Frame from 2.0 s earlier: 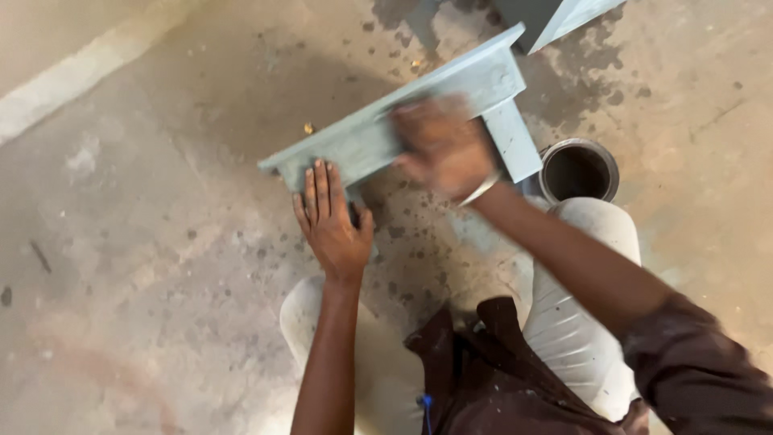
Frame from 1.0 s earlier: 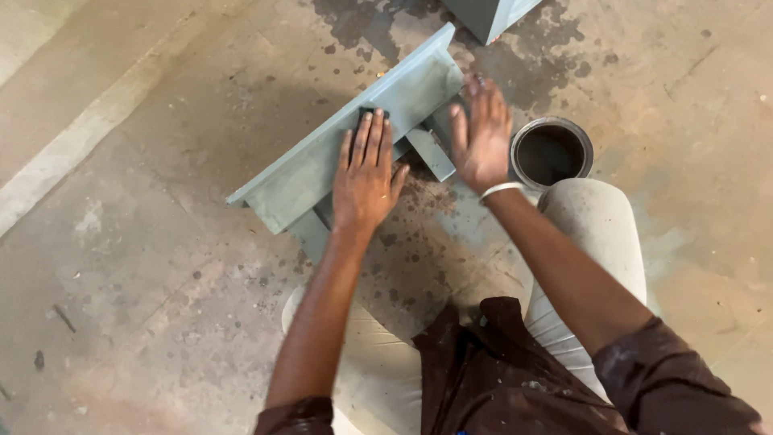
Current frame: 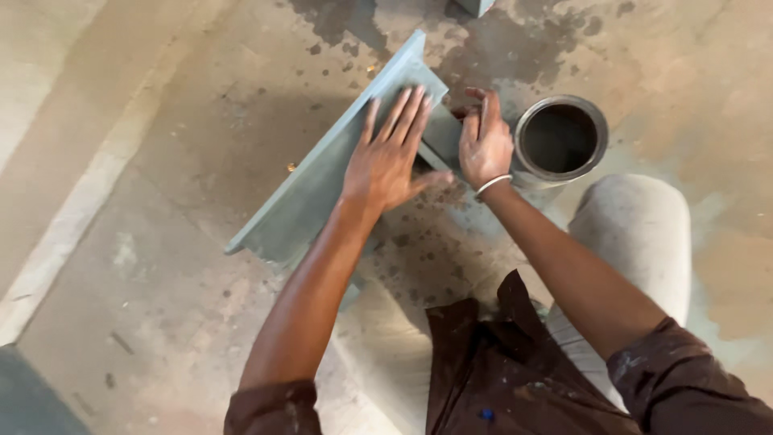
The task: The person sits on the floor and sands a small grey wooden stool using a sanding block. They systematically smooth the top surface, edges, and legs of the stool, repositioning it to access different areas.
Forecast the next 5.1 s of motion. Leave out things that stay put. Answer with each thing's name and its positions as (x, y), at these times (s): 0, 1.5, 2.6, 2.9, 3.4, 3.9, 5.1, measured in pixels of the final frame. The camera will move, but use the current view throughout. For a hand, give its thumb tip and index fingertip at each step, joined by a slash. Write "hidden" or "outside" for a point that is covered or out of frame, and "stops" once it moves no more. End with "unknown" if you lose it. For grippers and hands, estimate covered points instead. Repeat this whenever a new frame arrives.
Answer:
small grey wooden stool: (344, 175) (366, 171) (361, 172) (364, 165) (360, 166) (369, 158) (337, 197)
dark sanding block: hidden (420, 113) hidden hidden (395, 102) hidden (482, 110)
left hand: (458, 168)/(429, 83) (449, 204)/(444, 110) (482, 159)/(444, 75) (475, 165)/(432, 86) (460, 184)/(410, 105) (421, 211)/(360, 172) (433, 150)/(421, 112)
right hand: (476, 103)/(477, 86) (497, 124)/(489, 109) (489, 126)/(482, 111) (489, 125)/(482, 110) (484, 127)/(478, 111) (486, 125)/(475, 110) (485, 131)/(480, 95)

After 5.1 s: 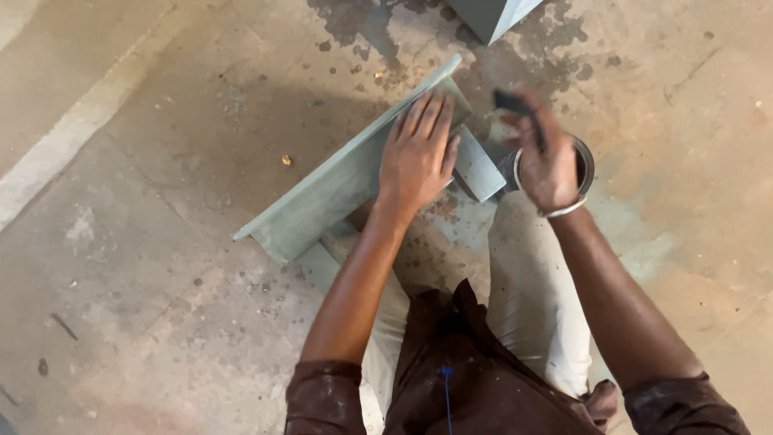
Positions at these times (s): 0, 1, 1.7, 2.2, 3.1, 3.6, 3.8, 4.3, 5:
small grey wooden stool: (362, 175) (349, 166) (351, 170) (349, 164) (355, 166) (354, 166) (360, 167) (341, 171) (332, 160)
dark sanding block: (515, 106) (427, 99) (451, 116) (432, 87) (445, 118) (448, 97) (434, 117) (379, 140) (308, 198)
left hand: (461, 140)/(455, 103) (409, 153)/(412, 110) (410, 155)/(414, 114) (410, 153)/(415, 113) (410, 163)/(417, 113) (409, 159)/(415, 116) (380, 185)/(378, 146) (306, 227)/(278, 206) (283, 228)/(227, 231)
right hand: (515, 126)/(514, 92) (438, 143)/(432, 100) (450, 147)/(437, 101) (445, 140)/(438, 93) (442, 160)/(443, 113) (442, 149)/(443, 100) (443, 143)/(434, 99) (372, 187)/(360, 140) (330, 213)/(286, 187)

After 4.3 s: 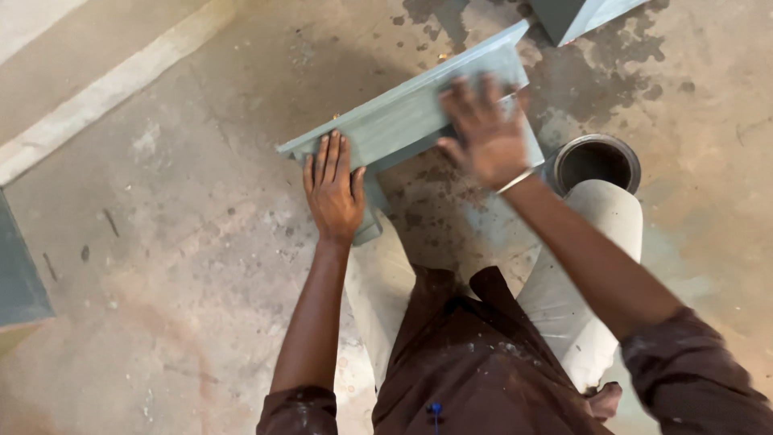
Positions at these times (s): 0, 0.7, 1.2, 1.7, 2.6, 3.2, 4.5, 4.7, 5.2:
small grey wooden stool: (411, 121) (409, 105) (417, 101) (409, 105) (412, 96) (421, 96) stops
dark sanding block: (457, 101) (375, 134) (330, 151) (338, 158) (353, 170) (364, 180) (329, 179) (348, 213) (330, 179)
left hand: (361, 164)/(342, 136) (341, 156)/(289, 145) (323, 170)/(299, 149) (321, 167)/(299, 154) (365, 181)/(335, 147) (346, 181)/(346, 170) (338, 190)/(357, 176) stops
right hand: (435, 146)/(439, 97) (389, 157)/(359, 116) (341, 155)/(321, 146) (347, 155)/(354, 137) (590, 155)/(585, 148) (386, 202)/(363, 163) (373, 209)/(338, 199) (378, 219)/(343, 211) (372, 201)/(338, 190)

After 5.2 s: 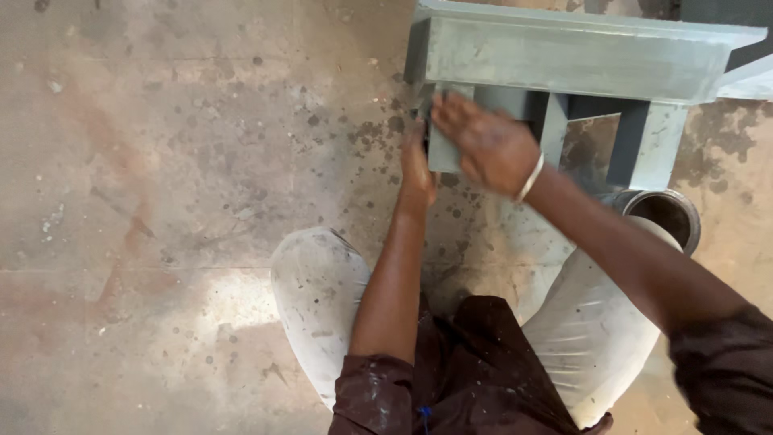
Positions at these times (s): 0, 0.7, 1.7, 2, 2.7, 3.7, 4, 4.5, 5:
small grey wooden stool: (574, 73) (566, 75) (579, 87) (582, 83) (582, 82) (579, 81) (578, 80) (584, 87) (580, 87)
dark sanding block: (437, 109) (430, 163) (467, 121) (456, 117) (464, 120) (470, 127) (458, 116) (466, 198) (477, 171)
left hand: (417, 121)/(433, 115) (412, 119)/(437, 123) (418, 122)/(437, 113) (419, 125)/(437, 124) (434, 108)/(439, 108) (436, 106)/(425, 112) (433, 108)/(426, 107) (465, 119)/(429, 99) (474, 98)/(457, 56)
right hand: (468, 160)/(439, 126) (461, 175)/(430, 144) (493, 139)/(454, 103) (488, 138)/(452, 106) (482, 163)/(454, 129) (489, 163)/(468, 125) (471, 161)/(451, 123) (496, 201)/(487, 169) (484, 134)/(482, 107)

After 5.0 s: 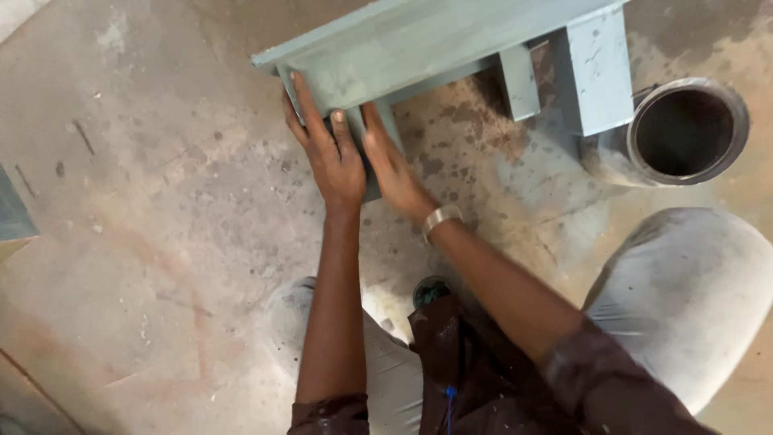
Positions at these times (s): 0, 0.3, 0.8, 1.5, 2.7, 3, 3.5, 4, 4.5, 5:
small grey wooden stool: (447, 42) (448, 37) (457, 42) (453, 46) (445, 50) (441, 43) (434, 45) (419, 52) (409, 42) (407, 34)
dark sanding block: (378, 184) (384, 163) (388, 176) (393, 195) (601, 147) (637, 138) (702, 98) (565, 117) (554, 115) (550, 33)
left hand: (333, 117)/(299, 82) (340, 110)/(305, 80) (348, 109)/(309, 77) (346, 106)/(304, 78) (373, 124)/(316, 91) (367, 128)/(320, 96) (414, 140)/(395, 82) (490, 41)/outside (514, 20)/outside (508, 20)/outside
right hand: (371, 141)/(373, 105) (369, 187)/(380, 124) (356, 153)/(365, 97) (372, 199)/(388, 130) (560, 169)/(525, 135) (634, 135)/(633, 131) (712, 100)/(713, 65) (557, 154)/(563, 98) (545, 132)/(553, 79) (540, 97)/(560, 45)

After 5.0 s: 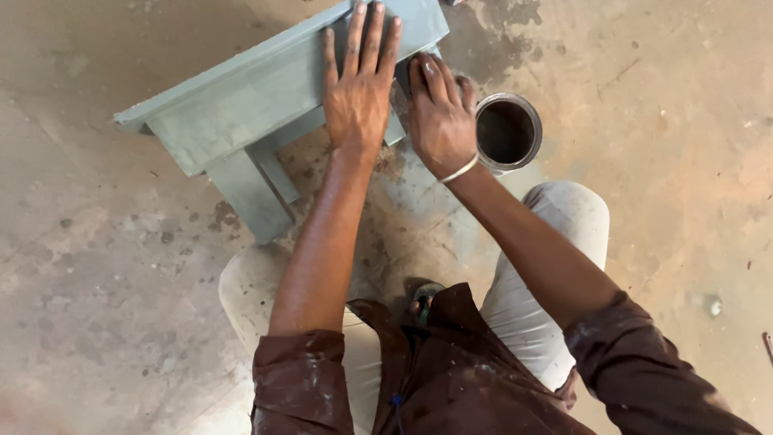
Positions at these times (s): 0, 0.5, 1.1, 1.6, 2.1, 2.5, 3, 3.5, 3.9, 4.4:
small grey wooden stool: (302, 97) (312, 98) (306, 93) (314, 99) (318, 100) (317, 98) (322, 88) (323, 86) (315, 95) (313, 94)
dark sanding block: (415, 75) (447, 112) (433, 63) hidden hidden hidden hidden (448, 132) (448, 129) (423, 75)
left hand: (380, 72)/(399, 19) (388, 68)/(402, 16) (389, 70)/(404, 20) (393, 74)/(410, 21) (394, 67)/(411, 21) (395, 75)/(412, 23) (390, 73)/(412, 20) (396, 69)/(413, 20) (388, 73)/(409, 23) (389, 73)/(404, 23)
right hand: (424, 122)/(426, 82) (444, 136)/(441, 94) (430, 122)/(445, 75) (412, 146)/(453, 86) (411, 153)/(462, 89) (433, 163)/(470, 85) (465, 141)/(474, 90) (438, 161)/(441, 109) (437, 147)/(435, 93) (444, 128)/(432, 71)

